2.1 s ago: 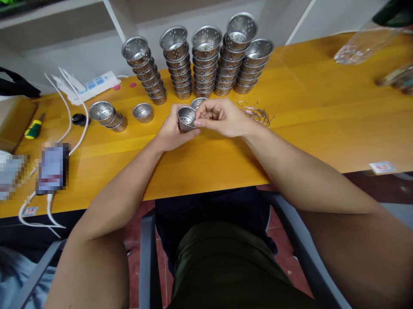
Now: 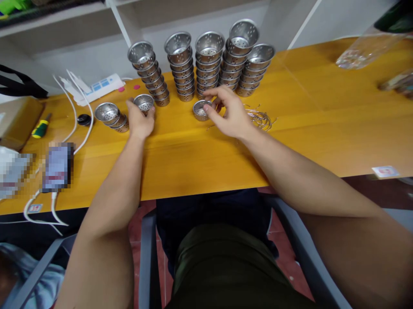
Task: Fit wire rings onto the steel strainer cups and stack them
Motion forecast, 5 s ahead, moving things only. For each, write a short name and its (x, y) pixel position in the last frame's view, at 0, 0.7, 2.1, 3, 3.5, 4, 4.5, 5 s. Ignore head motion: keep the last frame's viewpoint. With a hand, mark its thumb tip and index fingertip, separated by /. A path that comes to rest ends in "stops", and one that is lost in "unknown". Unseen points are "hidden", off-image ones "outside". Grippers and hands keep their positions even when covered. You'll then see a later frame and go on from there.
perforated steel strainer cup: (202, 110) (202, 110) (188, 111) (186, 111) (180, 111) (181, 113) (186, 115) (192, 119)
thin wire ring: hidden hidden hidden (214, 131) (210, 107) (210, 104) (206, 97) (200, 108)
left hand: (157, 110)/(138, 98) (157, 113)/(141, 103) (195, 128)/(187, 96) (193, 128)/(183, 97) (191, 123)/(177, 96) (197, 127)/(181, 95) (197, 132)/(185, 102) (201, 136)/(192, 103)
right hand: (197, 110)/(196, 96) (197, 110)/(195, 98) (195, 117)/(189, 108) (222, 135)/(222, 133) (209, 115)/(205, 107) (198, 106)/(200, 101) (200, 97)/(198, 96) (190, 111)/(191, 107)

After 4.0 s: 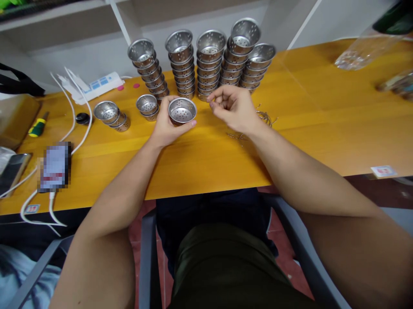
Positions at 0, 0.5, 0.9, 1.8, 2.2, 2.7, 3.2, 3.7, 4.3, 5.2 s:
perforated steel strainer cup: (182, 112) (186, 114) (192, 118) (193, 119) (190, 119) (189, 119) (189, 120) (190, 119) (185, 114) (138, 96)
thin wire ring: (210, 103) (206, 96) (200, 107) (197, 113) (197, 119) (196, 119) (196, 119) (196, 119) (185, 111) hidden
left hand: (197, 126)/(181, 94) (197, 131)/(185, 101) (201, 136)/(192, 102) (207, 132)/(193, 106) (203, 138)/(191, 110) (202, 135)/(190, 110) (202, 136)/(190, 111) (205, 135)/(194, 108) (198, 126)/(183, 101) (153, 98)/(127, 85)
right hand: (199, 105)/(200, 100) (201, 96)/(199, 95) (191, 110)/(192, 106) (191, 116)/(194, 115) (198, 134)/(200, 124) (194, 132)/(199, 124) (195, 133)/(199, 125) (195, 134)/(199, 126) (194, 127)/(190, 107) (197, 118)/(194, 99)

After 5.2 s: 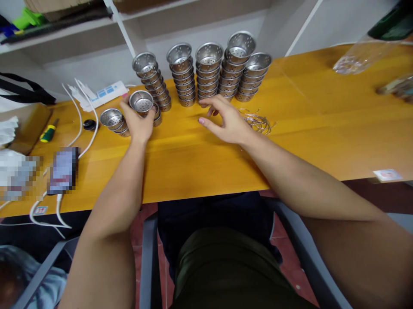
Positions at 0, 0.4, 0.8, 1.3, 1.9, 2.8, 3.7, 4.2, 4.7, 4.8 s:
perforated steel strainer cup: (145, 64) (145, 64) (145, 64) (145, 64) (145, 64) (148, 58) (146, 54) (149, 55) (149, 59) (150, 59)
left hand: (155, 105)/(132, 93) (162, 108)/(140, 99) (156, 113)/(139, 96) (156, 114)/(133, 94) (151, 86)/(118, 51) (160, 85)/(137, 63) (159, 81)/(137, 60) (161, 88)/(137, 62) (156, 93)/(141, 64) (157, 93)/(142, 65)
right hand: (197, 123)/(194, 105) (198, 123)/(195, 106) (199, 122)/(195, 108) (197, 122)/(194, 112) (197, 120)/(195, 111) (197, 119)/(196, 116) (197, 117)/(196, 118) stops

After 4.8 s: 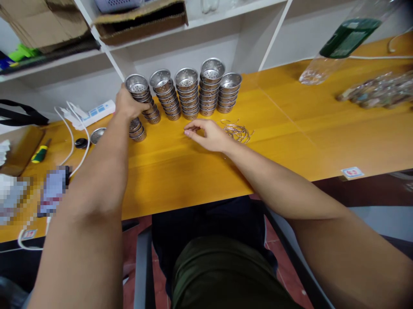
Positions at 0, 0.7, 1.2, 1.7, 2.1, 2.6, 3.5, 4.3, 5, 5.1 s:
perforated steel strainer cup: (137, 85) (175, 116) (186, 132) (188, 133) (190, 134) (199, 123) (204, 114) (203, 127) stops
perforated steel strainer cup: hidden (173, 124) (180, 137) (181, 138) (182, 140) (189, 129) (185, 141) stops
perforated steel strainer cup: hidden (172, 130) (179, 138) (180, 139) (180, 143) (170, 136) (162, 127) (162, 123) stops
perforated steel strainer cup: hidden (169, 140) (172, 145) (170, 148) (170, 150) (163, 148) stops
left hand: (147, 111)/(132, 88) (182, 133)/(172, 122) (194, 148)/(182, 132) (193, 152)/(183, 139) (193, 156)/(181, 128) (182, 144)/(167, 121) (174, 130)/(159, 115) (174, 132)/(156, 114) (170, 127)/(152, 115) (172, 129)/(153, 114)
right hand: (182, 133)/(182, 134) (184, 132)/(182, 108) (181, 140)/(179, 126) (185, 144)/(180, 125) (180, 151)/(180, 126) (185, 136)/(193, 112) (192, 119)/(197, 107) (196, 138)/(194, 116) (221, 135)/(217, 133) (223, 139)/(219, 139)

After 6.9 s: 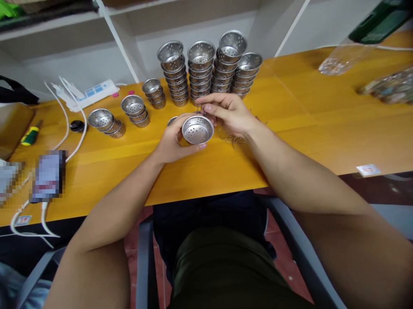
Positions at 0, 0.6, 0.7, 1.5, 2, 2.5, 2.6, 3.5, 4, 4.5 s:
perforated steel strainer cup: (197, 130) (191, 124) (188, 123) (183, 124) (188, 122) (185, 119) (186, 119) (190, 125) (190, 124) (186, 123)
thin wire ring: (201, 111) (212, 102) (210, 101) (198, 110) (198, 104) (196, 109) (197, 108) (196, 118) (196, 117) (192, 123)
left hand: (205, 152)/(202, 119) (201, 142)/(191, 112) (199, 141)/(188, 111) (200, 141)/(185, 109) (199, 140)/(183, 105) (200, 140)/(183, 104) unknown
right hand: (199, 104)/(196, 104) (208, 93)/(210, 94) (204, 94)/(208, 96) (194, 114)/(195, 111) (197, 109)/(196, 106) (193, 111)/(194, 109) (194, 110)/(195, 108) (188, 122)/(196, 121) (189, 120)/(192, 116) (194, 140)/(198, 127)

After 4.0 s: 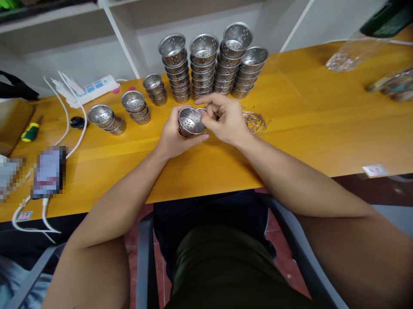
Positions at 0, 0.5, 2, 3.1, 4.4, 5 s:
perforated steel strainer cup: (192, 121) (187, 120) (188, 122) (186, 118) (95, 109) (99, 108)
thin wire ring: (197, 114) (194, 119) (193, 119) (187, 115) hidden hidden
left hand: (206, 144)/(192, 109) (195, 138)/(191, 111) (202, 139)/(190, 110) (201, 138)/(184, 101) (119, 122)/(85, 101) (122, 122)/(89, 98)
right hand: (191, 117)/(194, 113) (195, 138)/(200, 124) (193, 135)/(193, 113) (191, 141)/(184, 125) (194, 119)/(195, 109) (196, 114)/(196, 107)

